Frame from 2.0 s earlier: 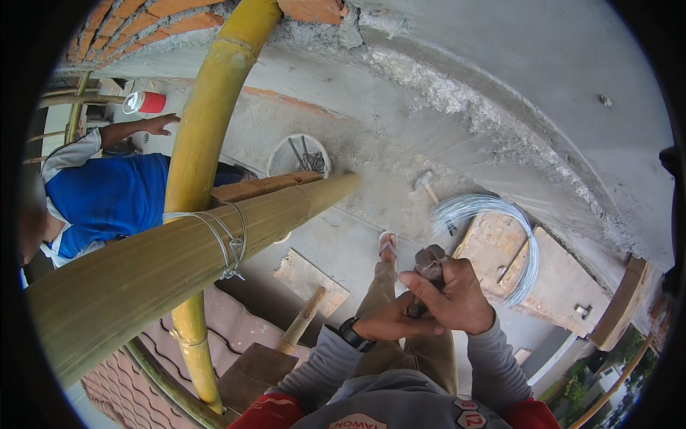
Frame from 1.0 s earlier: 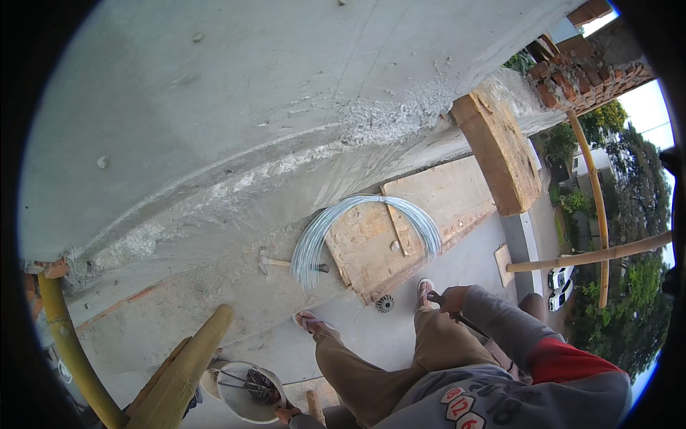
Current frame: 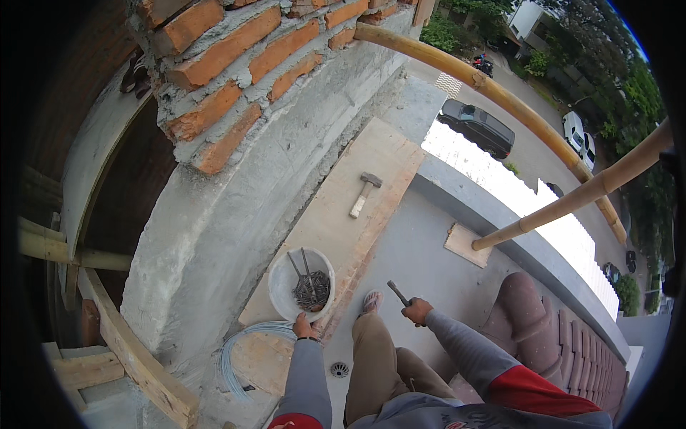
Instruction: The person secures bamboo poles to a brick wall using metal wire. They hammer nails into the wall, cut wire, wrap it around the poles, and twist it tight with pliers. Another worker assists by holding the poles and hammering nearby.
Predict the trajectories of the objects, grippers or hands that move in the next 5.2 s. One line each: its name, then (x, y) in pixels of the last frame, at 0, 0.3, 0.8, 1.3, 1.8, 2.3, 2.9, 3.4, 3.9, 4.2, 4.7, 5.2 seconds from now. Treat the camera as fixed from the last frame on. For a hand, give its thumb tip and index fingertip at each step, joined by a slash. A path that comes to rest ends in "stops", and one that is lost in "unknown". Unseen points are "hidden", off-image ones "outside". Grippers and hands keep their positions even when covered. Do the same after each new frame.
dark metal pincer pliers: (400, 295) (362, 249) (345, 240) stops
white bucket of nails: (301, 284) (316, 262) stops
claw hammer with black grip: (237, 389) (237, 389) (237, 389) (237, 389) (237, 389) (237, 389) (237, 389) (237, 389) (239, 395) outside outside (585, 257)
left hand: (300, 312)/(301, 312) (321, 292)/(319, 294) (311, 308)/(301, 312) (329, 265)/(313, 262) (315, 269)/(304, 272) (385, 329)/(380, 328) (361, 373)/(362, 364) outside (402, 415)/(404, 410) outside outside (339, 339)/(340, 328)
right hand: (404, 311)/(410, 312) (365, 263)/(374, 255) (368, 246)/(370, 236) (350, 221)/(350, 218) (330, 261)/(328, 258) (330, 249)/(326, 245) (366, 338)/(359, 332) (270, 395)/(265, 393) (254, 396)/(254, 394) outside/(267, 426) outside (576, 258)/(569, 276)

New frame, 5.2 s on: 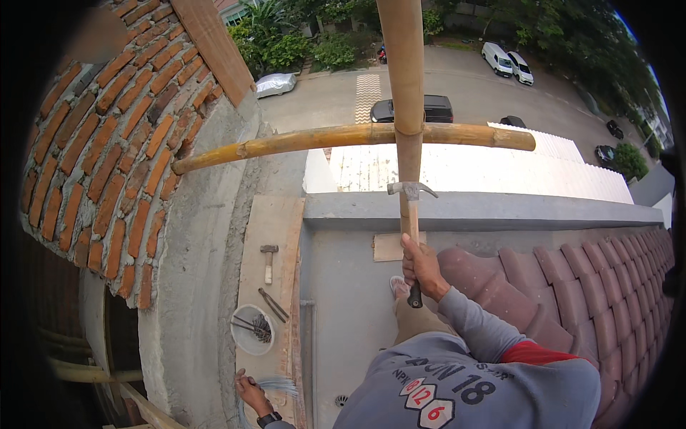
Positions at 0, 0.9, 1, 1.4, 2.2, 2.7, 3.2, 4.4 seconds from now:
claw hammer with black grip: (413, 231) (493, 117) (490, 111) (469, 75) (380, 4) (356, 10) outside (435, 5)
long pale bamboo pole: (406, 107) (346, 33) (346, 27) outside hidden hidden hidden outside
left hand: (243, 376)/(244, 370) outside outside outside unknown
right hand: (405, 237)/(413, 258) (481, 134)/(487, 150) (479, 129)/(486, 145) (463, 85)/(466, 103) (401, 32)/(385, 30) (382, 39)/(367, 32) (388, 30)/(360, 14) (441, 12)/(428, 20)

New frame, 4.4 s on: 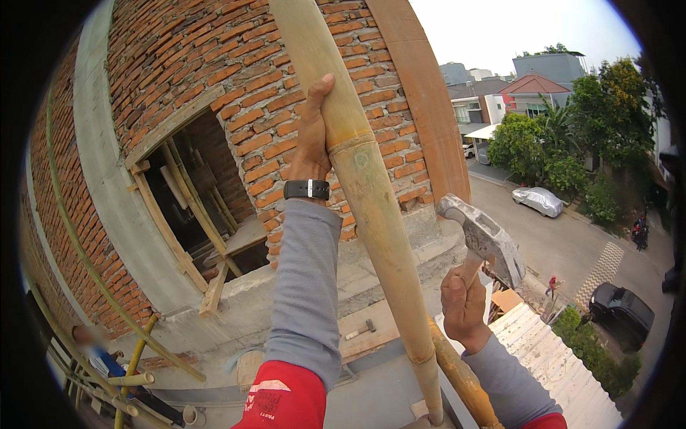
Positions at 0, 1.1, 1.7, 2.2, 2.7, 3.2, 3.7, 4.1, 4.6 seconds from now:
claw hammer with black grip: (473, 263) (418, 281) (410, 273) (418, 272) (428, 276) (441, 276) (482, 357) (469, 369) (475, 371)
long pale bamboo pole: (349, 145) (320, 58) (325, 50) (314, 36) (318, 39) (439, 228) (381, 236) (382, 206) (377, 185)
short yellow-orange bamboo pole: (459, 375) (459, 375) (459, 375) (459, 375) (459, 375) (459, 375) (459, 375) (433, 326) (423, 313)
left hand: (328, 81)/(345, 85) (328, 91)/(345, 104) (325, 92)/(344, 102) (326, 91)/(344, 101) (332, 89)/(348, 103) (316, 80)/(332, 80) (305, 81)/(320, 81) (301, 85)/(318, 85) (293, 133)/(307, 131)
right hand: (450, 279)/(446, 279) (419, 301)/(420, 298) (409, 299)/(413, 283) (400, 303)/(415, 274) (395, 304)/(422, 276) (423, 305)/(429, 289) (483, 373)/(494, 375) (459, 390)/(482, 379) (460, 391)/(485, 384)

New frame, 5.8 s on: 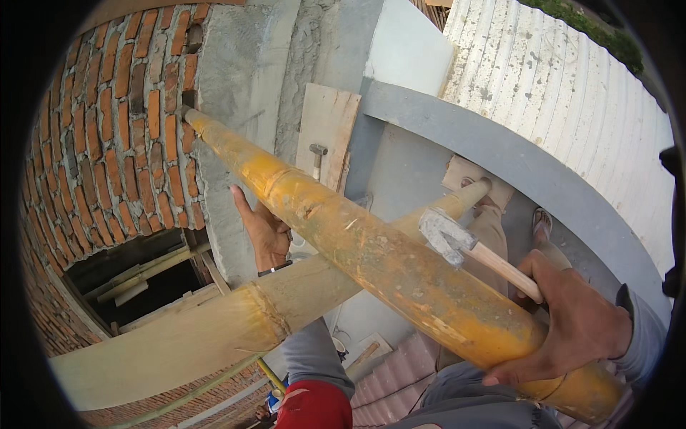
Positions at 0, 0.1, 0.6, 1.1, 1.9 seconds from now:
claw hammer with black grip: (491, 261) (508, 272) (448, 233) (435, 237) (575, 217)
short yellow-orange bamboo pole: (359, 245) (354, 255) (317, 232) (298, 221) (381, 253)
left hand: (224, 195)/(269, 181) (229, 178)/(263, 160) (221, 162)/(258, 139) (221, 165)/(265, 141) (233, 167)/(268, 152)
right hand: (487, 380)/(515, 289) (503, 388)/(524, 299) (484, 355)/(496, 262) (489, 342)/(496, 270) (555, 350)/(579, 275)

